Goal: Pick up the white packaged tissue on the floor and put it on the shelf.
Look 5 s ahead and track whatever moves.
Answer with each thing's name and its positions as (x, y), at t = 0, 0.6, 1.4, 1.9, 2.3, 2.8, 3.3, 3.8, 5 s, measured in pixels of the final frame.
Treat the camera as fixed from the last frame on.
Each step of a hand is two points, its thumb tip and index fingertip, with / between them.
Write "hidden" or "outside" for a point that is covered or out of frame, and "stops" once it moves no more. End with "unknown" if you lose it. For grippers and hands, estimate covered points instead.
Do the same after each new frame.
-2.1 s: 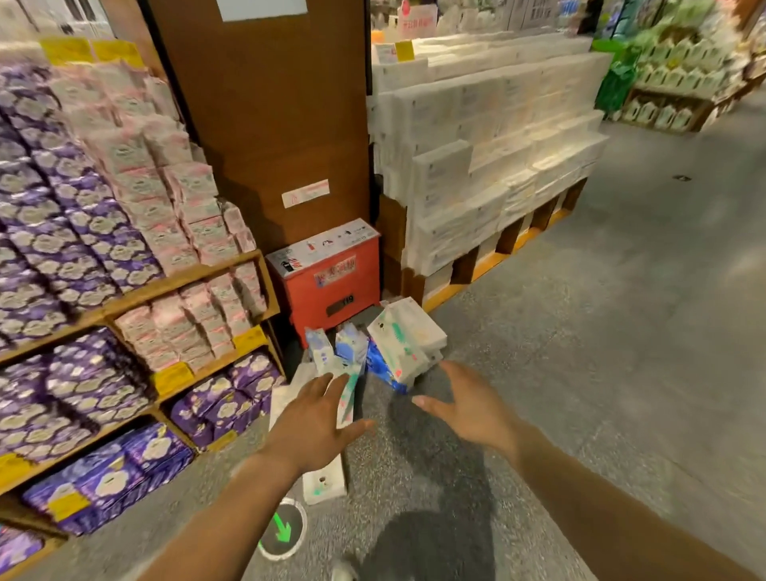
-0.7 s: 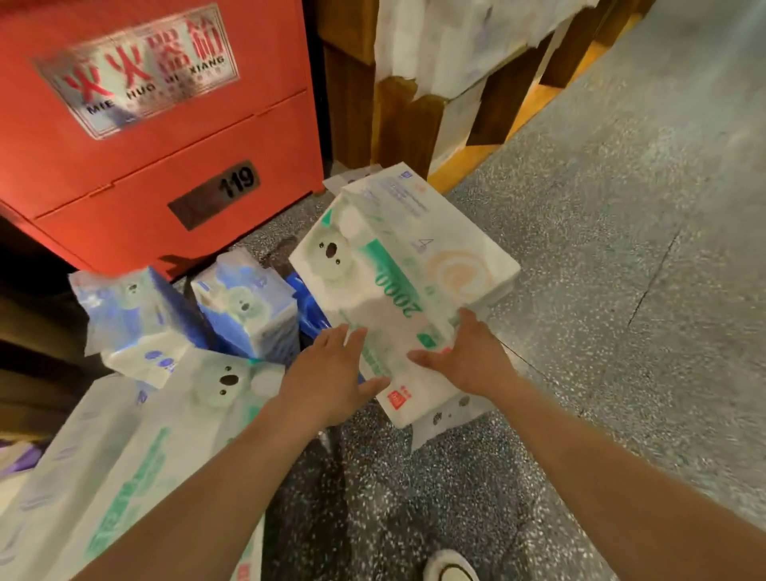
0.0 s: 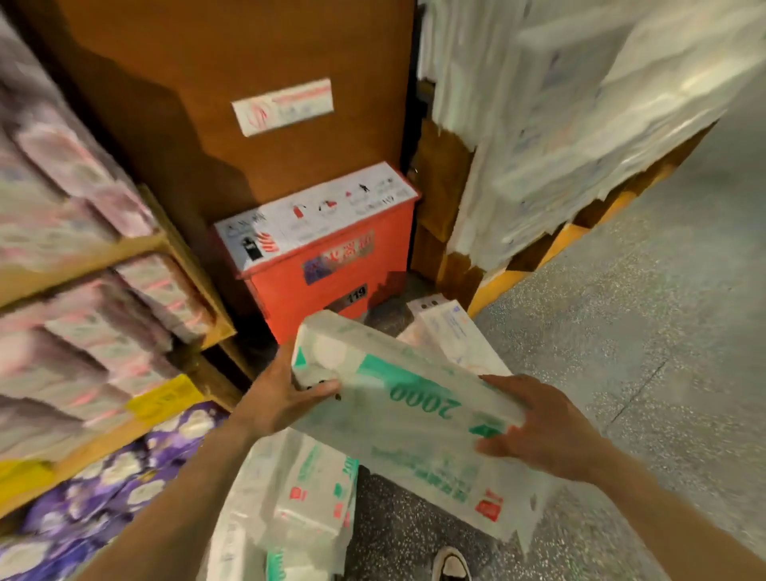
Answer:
white koala facial tissue pack: (413, 419) outside hidden hidden hidden hidden hidden hidden hidden
right hand: (476, 450)/(479, 381) outside unknown

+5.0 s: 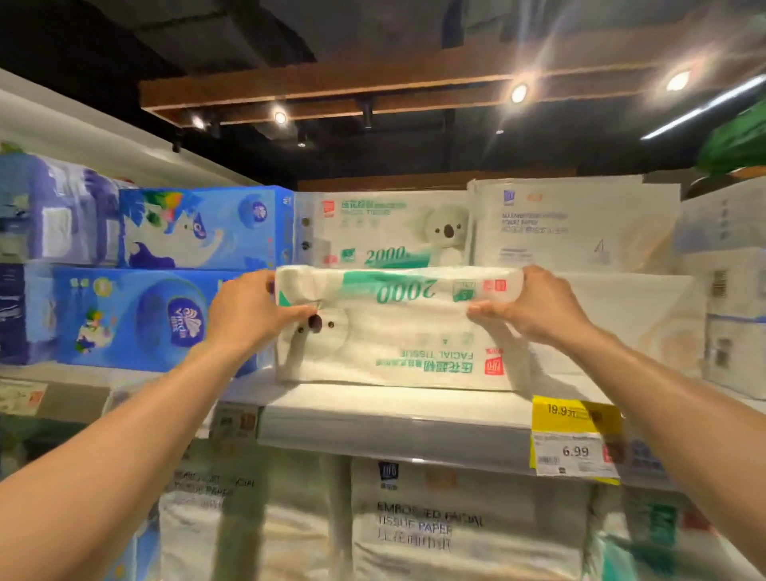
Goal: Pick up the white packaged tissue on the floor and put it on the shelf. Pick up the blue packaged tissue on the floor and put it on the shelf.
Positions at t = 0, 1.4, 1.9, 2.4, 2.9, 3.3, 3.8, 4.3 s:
white koala facial tissue pack: (399, 328) (418, 307) (418, 307) hidden hidden hidden hidden hidden
left hand: (319, 309)/(287, 285) (358, 454)/(359, 336) unknown
right hand: (468, 310)/(494, 297) (479, 445)/(564, 358) unknown

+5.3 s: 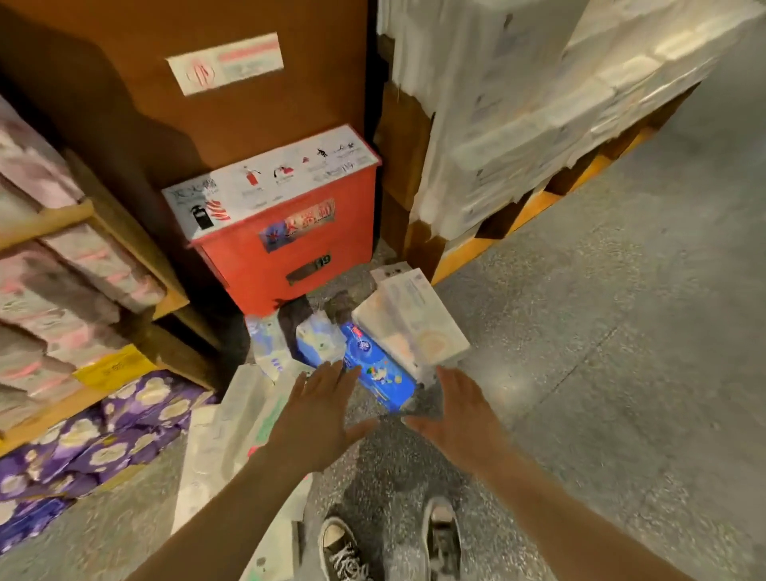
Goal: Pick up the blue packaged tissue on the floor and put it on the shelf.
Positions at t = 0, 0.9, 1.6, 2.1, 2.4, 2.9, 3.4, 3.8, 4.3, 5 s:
blue Vinda tissue pack: (378, 367) (368, 361) (362, 322) (191, 468) hidden hidden hidden hidden hidden hidden
left hand: (382, 418)/(356, 373) (367, 387)/(361, 362) (294, 374)/(276, 257) unknown
right hand: (403, 409)/(438, 372) (378, 389)/(392, 360) (414, 339)/(410, 252) outside/(147, 262) unknown

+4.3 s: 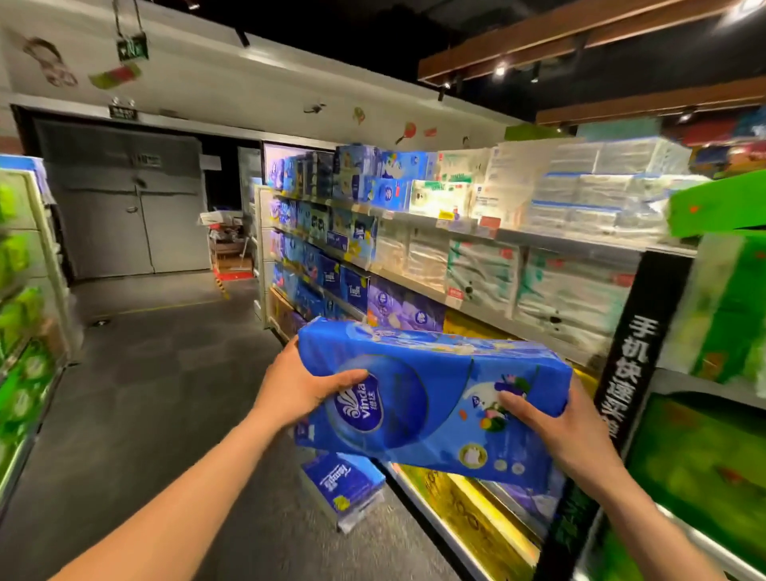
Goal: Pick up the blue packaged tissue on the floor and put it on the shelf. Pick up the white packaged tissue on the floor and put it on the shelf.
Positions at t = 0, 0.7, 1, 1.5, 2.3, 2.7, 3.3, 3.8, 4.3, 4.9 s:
blue Vinda tissue pack: (431, 403) (347, 255) (331, 232) (347, 199) (379, 160) (385, 164) (482, 163) (482, 163) hidden hidden
left hand: (362, 374)/(334, 330) (318, 247)/(305, 235) (308, 228)/(301, 215) (330, 196)/(324, 189) (366, 161)/(362, 150) (375, 169)/(371, 147) (367, 183)/(371, 163) (357, 225)/(376, 216) (312, 309)/(348, 315) (254, 493)/outside
right hand: (500, 398)/(515, 370) (377, 255)/(390, 244) (352, 236)/(365, 226) (360, 201)/(375, 197) (386, 158)/(398, 154) (392, 162)/(402, 160) (375, 180)/(394, 169) (356, 230)/(377, 229) (298, 337)/(307, 352) (141, 566)/outside

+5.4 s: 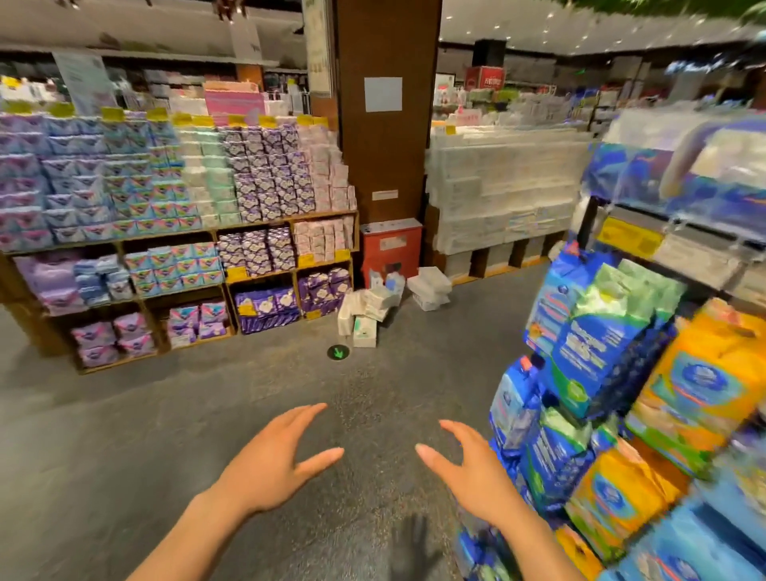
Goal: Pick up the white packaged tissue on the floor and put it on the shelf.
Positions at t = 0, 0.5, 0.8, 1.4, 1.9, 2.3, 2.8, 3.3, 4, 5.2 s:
white koala facial tissue pack: (378, 298) (378, 298) (378, 298) (378, 298) (378, 298) (378, 298) (382, 300) (382, 304) (380, 245) (341, 301)
left hand: (340, 449)/(328, 396) (335, 293)/(323, 286) (341, 246)/(336, 247) (385, 209)/(376, 214) (389, 208)/(379, 214) (385, 235)/(373, 241) (379, 288)/(363, 290) (379, 292)/(361, 292) (382, 235)/(370, 236) (368, 271)/(373, 288)
right hand: (424, 447)/(439, 420) (374, 295)/(389, 291) (386, 250)/(402, 253) (419, 207)/(430, 210) (409, 196)/(416, 205) (395, 231)/(399, 233) (383, 283)/(383, 282) (383, 290)/(384, 287) (376, 226)/(371, 226) (325, 262)/(301, 274)

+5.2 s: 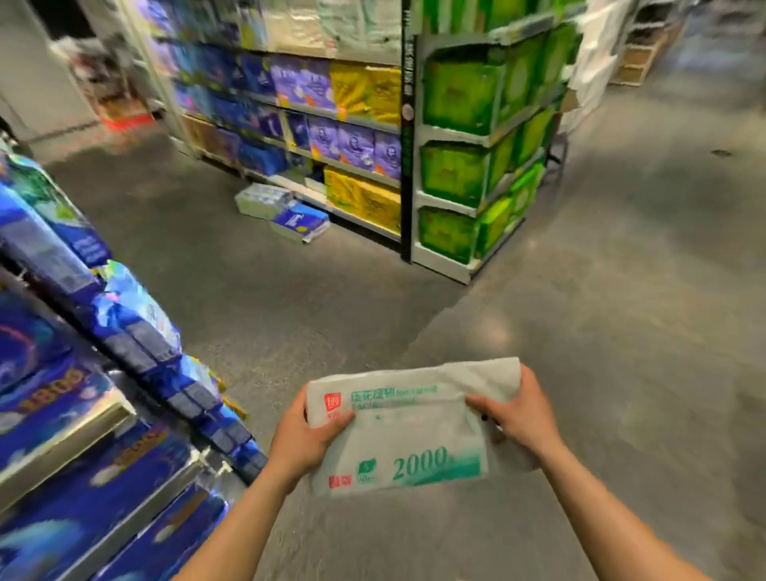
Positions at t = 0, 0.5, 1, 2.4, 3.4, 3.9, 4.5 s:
white koala facial tissue pack: (413, 425) (354, 244) (323, 138) outside outside outside outside
left hand: (355, 415)/(334, 399) (316, 238)/(304, 233) (295, 128)/(285, 130) outside outside outside outside
right hand: (464, 400)/(493, 378) (382, 220)/(400, 205) (343, 122)/(354, 113) outside outside outside outside

